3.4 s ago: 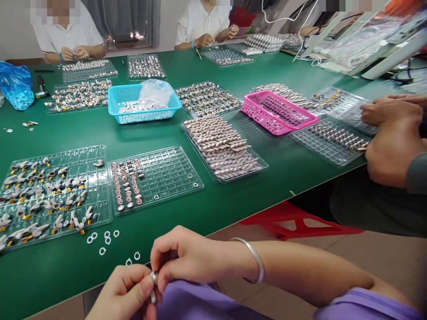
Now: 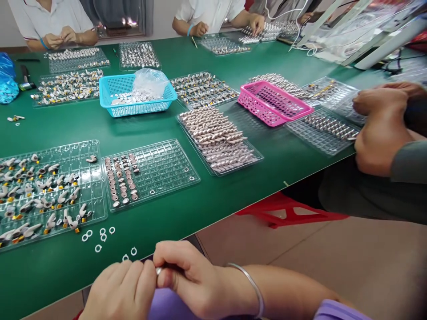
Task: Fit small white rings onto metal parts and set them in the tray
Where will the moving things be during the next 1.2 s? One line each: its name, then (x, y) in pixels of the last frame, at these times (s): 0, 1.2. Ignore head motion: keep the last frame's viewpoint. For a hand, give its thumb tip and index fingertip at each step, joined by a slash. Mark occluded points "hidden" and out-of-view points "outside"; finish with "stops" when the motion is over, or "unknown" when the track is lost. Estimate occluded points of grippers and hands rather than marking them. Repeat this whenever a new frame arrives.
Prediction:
right hand: (155, 278)/(170, 285) (155, 284)/(159, 279)

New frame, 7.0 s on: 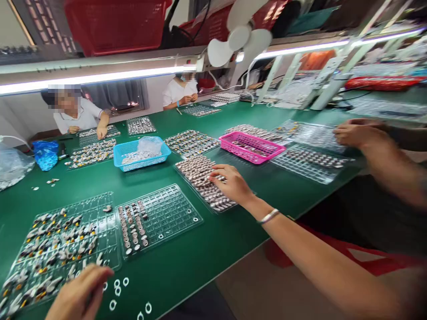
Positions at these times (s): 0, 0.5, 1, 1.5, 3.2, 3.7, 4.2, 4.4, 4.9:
small white and metal earbud-shaped part with yellow piece: hidden hidden hidden (135, 270) (141, 279) (143, 277) (154, 283) (162, 301) outside
left hand: (105, 280)/(112, 272) (81, 222)/(80, 216) (84, 214)/(80, 218) (134, 270)/(133, 269) unknown
right hand: (208, 177)/(208, 178) (163, 251)/(160, 252) (158, 254)/(156, 256) (139, 278)/(135, 272) (148, 283)/(144, 280) (148, 286)/(144, 274) (158, 287)/(159, 289) (166, 301)/(167, 303) (172, 319)/outside

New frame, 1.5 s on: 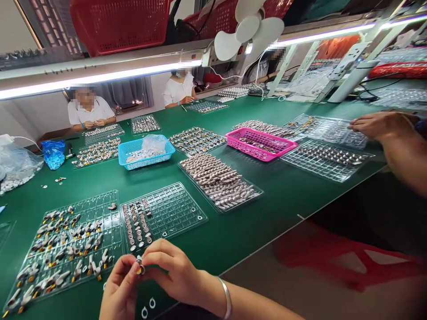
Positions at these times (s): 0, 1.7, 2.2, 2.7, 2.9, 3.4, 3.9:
small white and metal earbud-shaped part with yellow piece: (139, 265) (146, 274) (148, 272) (158, 278) (166, 296) (175, 315) (170, 316)
right hand: (143, 273)/(139, 268) (153, 278)/(149, 275) (152, 281)/(148, 269) (162, 282)/(163, 284) (169, 296)/(171, 297) (175, 314)/(178, 317) (173, 312)/(175, 319)

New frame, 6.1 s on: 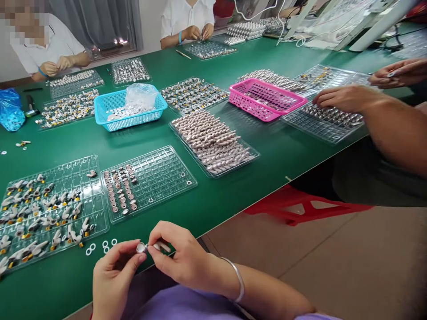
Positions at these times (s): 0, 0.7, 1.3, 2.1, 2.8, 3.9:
small white and metal earbud-shaped part with yellow piece: (145, 248) (148, 251) (146, 253) (144, 254) (144, 251) (144, 256)
left hand: (143, 255)/(141, 245) (141, 259)/(141, 250) (137, 266)/(144, 261) (142, 258)/(145, 251) (140, 256)/(137, 246) (144, 256)/(140, 262)
right hand: (152, 249)/(153, 254) (152, 254)/(152, 259) (145, 262)/(145, 253) (140, 257)/(143, 255) (149, 266)/(141, 249) (143, 276)/(145, 253)

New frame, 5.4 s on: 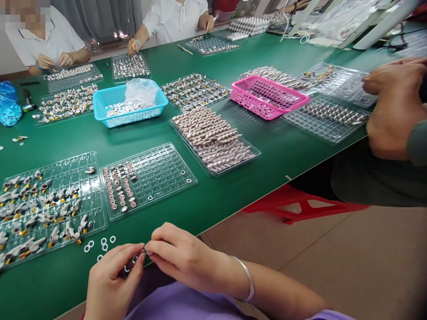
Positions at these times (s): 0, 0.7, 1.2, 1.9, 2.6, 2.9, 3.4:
small white and metal earbud-shaped part with yellow piece: (145, 251) (145, 257) (145, 256) (145, 258) (149, 261) (149, 265) (147, 266)
left hand: (143, 259)/(147, 251) (143, 258)/(147, 251) (144, 262)/(143, 254) (145, 261)/(145, 283) (148, 268)/(149, 285) (150, 270)/(150, 291) (149, 271)/(149, 295)
right hand: (154, 254)/(146, 254) (148, 262)/(144, 259) (148, 260)/(146, 256) (149, 262)/(144, 260) (154, 261)/(149, 265) (156, 263)/(147, 272) (155, 267)/(147, 275)

